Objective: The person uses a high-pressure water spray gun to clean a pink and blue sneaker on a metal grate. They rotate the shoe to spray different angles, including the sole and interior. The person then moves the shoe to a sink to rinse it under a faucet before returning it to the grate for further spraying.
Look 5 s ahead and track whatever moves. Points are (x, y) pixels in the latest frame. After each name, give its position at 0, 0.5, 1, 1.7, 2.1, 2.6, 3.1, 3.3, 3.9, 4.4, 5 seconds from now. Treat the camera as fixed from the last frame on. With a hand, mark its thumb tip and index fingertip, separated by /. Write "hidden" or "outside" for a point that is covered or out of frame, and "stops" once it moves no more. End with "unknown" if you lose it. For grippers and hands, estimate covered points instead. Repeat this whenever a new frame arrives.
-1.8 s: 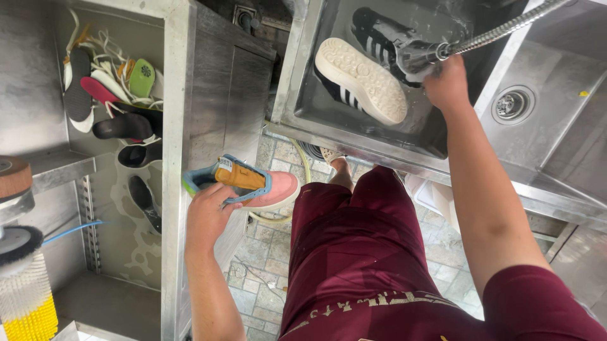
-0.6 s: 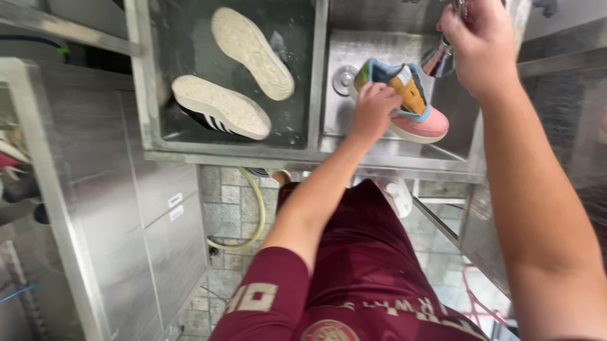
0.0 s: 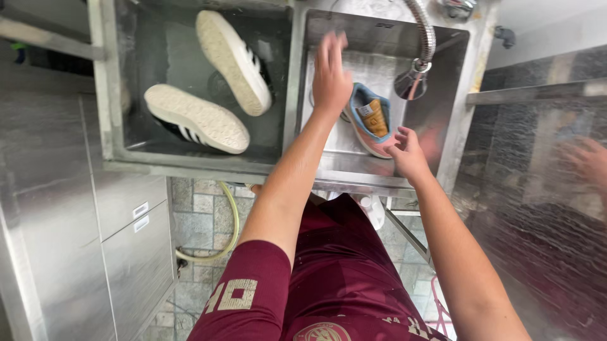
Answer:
black sneaker with white stripes: (196, 119) (196, 119) (196, 119) (196, 119) (196, 119) (245, 117) (260, 108) (262, 106) (260, 103) (243, 99) (263, 98)
chrome flexible faucet sprayer: (413, 81) (413, 81) (420, 71) (421, 89) (416, 93) (415, 73) stops
left hand: (340, 73)/(340, 40) (343, 48)/(356, 5) (285, 163)/(287, 154) (260, 259)/(258, 253) (261, 230)/(259, 224) (228, 109)/(228, 118) (246, 107)/(240, 102) (253, 106)/(244, 108) (254, 113)/(249, 99) (240, 106)/(234, 89) (280, 117)/(280, 110)
right hand: (387, 149)/(400, 129) (429, 112)/(470, 65) (415, 82)/(434, 59) (403, 96)/(422, 74) (403, 99)/(430, 73) (411, 91)/(406, 87) (427, 65)/(416, 67) (424, 65)/(412, 66) (396, 100)/(401, 89) (392, 111)/(400, 95) (388, 118)/(395, 103)

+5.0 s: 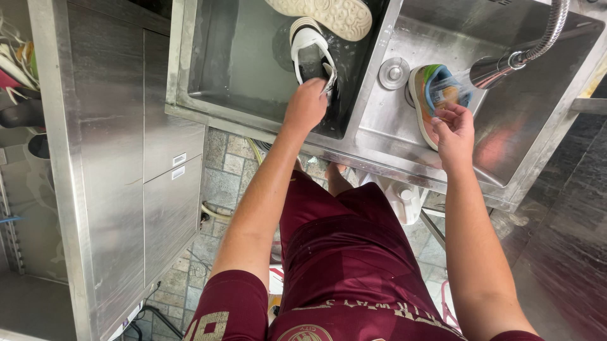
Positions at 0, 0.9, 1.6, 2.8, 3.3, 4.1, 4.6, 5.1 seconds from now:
pink and blue sneaker: (434, 104) (434, 104) (434, 104) (418, 105) (396, 131) (336, 83) (336, 83) hidden
black sneaker with white stripes: (314, 66) (293, 80) (268, 77) (330, 70) stops
chrome flexible faucet sprayer: (494, 69) (511, 80) (529, 105) (505, 115) (505, 115) (505, 115) hidden hidden
left hand: (325, 91)/(326, 84) (299, 74)/(283, 65) (278, 104)/(265, 81) (403, 88)/(392, 92) (373, 124)/(366, 87) (428, 143)/(439, 126) (484, 180)/(478, 158) (489, 193)/(492, 185)
right hand: (436, 121)/(447, 106) (514, 64)/(499, 67) (484, 98)/(510, 76) (370, 336)/(376, 328) (356, 336)/(359, 328) (369, 317)/(369, 310) (471, 256)/(475, 252) (545, 182)/(588, 169)

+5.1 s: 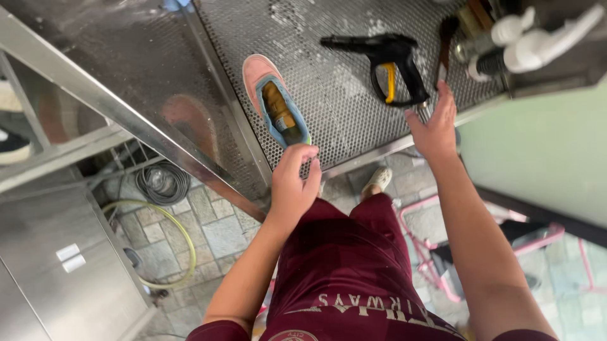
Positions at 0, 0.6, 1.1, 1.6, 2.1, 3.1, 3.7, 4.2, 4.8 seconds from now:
pink and blue sneaker: (276, 104) (273, 77) (289, 45) (298, 36) (293, 35) (295, 37) (296, 37) (298, 39) (320, 60)
black high-pressure spray gun: (387, 57) (423, 100) (476, 151) (470, 151) (460, 146) (451, 145) (468, 133) (466, 128) (464, 142)
left hand: (315, 161)/(314, 151) (308, 112)/(291, 113) (295, 63)/(294, 56) (301, 54)/(307, 58) (296, 53)/(306, 58) (296, 53)/(304, 57) (301, 75)/(304, 69) (314, 82)/(313, 67) (326, 86)/(328, 57)
right hand: (409, 115)/(443, 83) (443, 105)/(420, 121) (509, 172)/(467, 178) (490, 172)/(462, 180) (477, 169)/(451, 177) (467, 168)/(443, 175) (485, 153)/(455, 163) (483, 154)/(449, 161) (481, 167)/(452, 174)

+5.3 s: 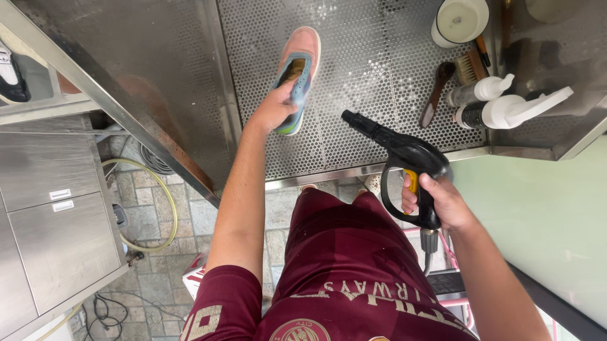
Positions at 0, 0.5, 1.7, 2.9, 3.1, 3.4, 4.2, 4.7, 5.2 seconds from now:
pink and blue sneaker: (297, 80) (293, 80) (290, 81) (282, 76) (279, 86) (290, 79) (308, 82) (315, 75) (315, 87)
black high-pressure spray gun: (412, 155) (423, 145) (409, 152) (424, 166) (437, 162) (451, 138) (439, 147) (427, 164) (423, 165)
left hand: (297, 107)/(300, 75) (296, 108)/(300, 81) (291, 107)/(293, 78) (261, 80)/(267, 83) (272, 81)/(264, 92) (285, 100)/(285, 102) (296, 101)/(289, 102) (305, 60)/(314, 62) (315, 59)/(322, 59)
right hand: (426, 176)/(409, 184) (438, 166)/(415, 174) (422, 171)/(406, 181) (425, 189)/(415, 186) (431, 193)/(429, 186) (456, 164)/(445, 169) (434, 171)/(426, 174) (422, 189)/(428, 192) (423, 192)/(430, 196)

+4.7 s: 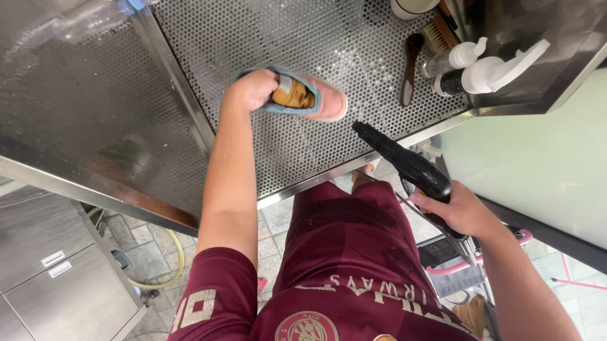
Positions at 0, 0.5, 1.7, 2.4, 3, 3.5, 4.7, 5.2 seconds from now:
pink and blue sneaker: (296, 95) (297, 107) (287, 87) (283, 88) (280, 89) (280, 88) (289, 89) (289, 89)
black high-pressure spray gun: (415, 172) (411, 175) (407, 157) (392, 158) (377, 159) (380, 149) (389, 150) (390, 148)
left hand: (284, 82)/(293, 83) (293, 80)/(300, 79) (294, 81)/(301, 81) (294, 82)/(301, 83) (295, 85)/(302, 86) (295, 87)/(301, 87) (296, 95)/(301, 94) (296, 97)/(301, 96)
right hand: (413, 199)/(420, 200) (414, 203)/(423, 204) (400, 187)/(413, 198) (384, 184)/(393, 190) (371, 184)/(382, 196) (373, 173)/(381, 186) (380, 172)/(387, 185) (380, 171)/(387, 179)

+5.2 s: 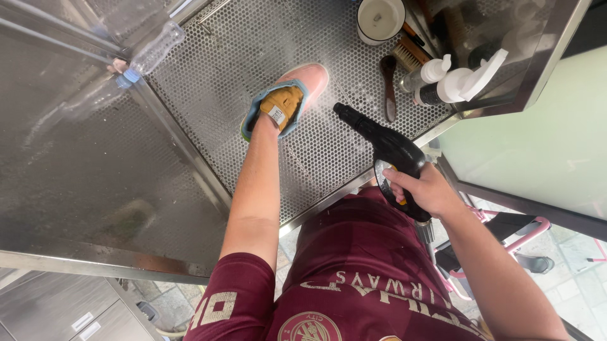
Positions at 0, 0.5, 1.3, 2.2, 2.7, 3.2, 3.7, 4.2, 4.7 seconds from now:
black high-pressure spray gun: (394, 150) (392, 150) (392, 151) (394, 164) (402, 163) (405, 149) (396, 156) (400, 146) (396, 146)
right hand: (386, 173)/(395, 180) (384, 173)/(392, 180) (384, 173)/(393, 181) (403, 194)/(415, 192) (412, 191)/(423, 181) (413, 177)/(425, 175) (411, 185)/(416, 175) (416, 177)/(422, 165) (412, 174)/(416, 167)

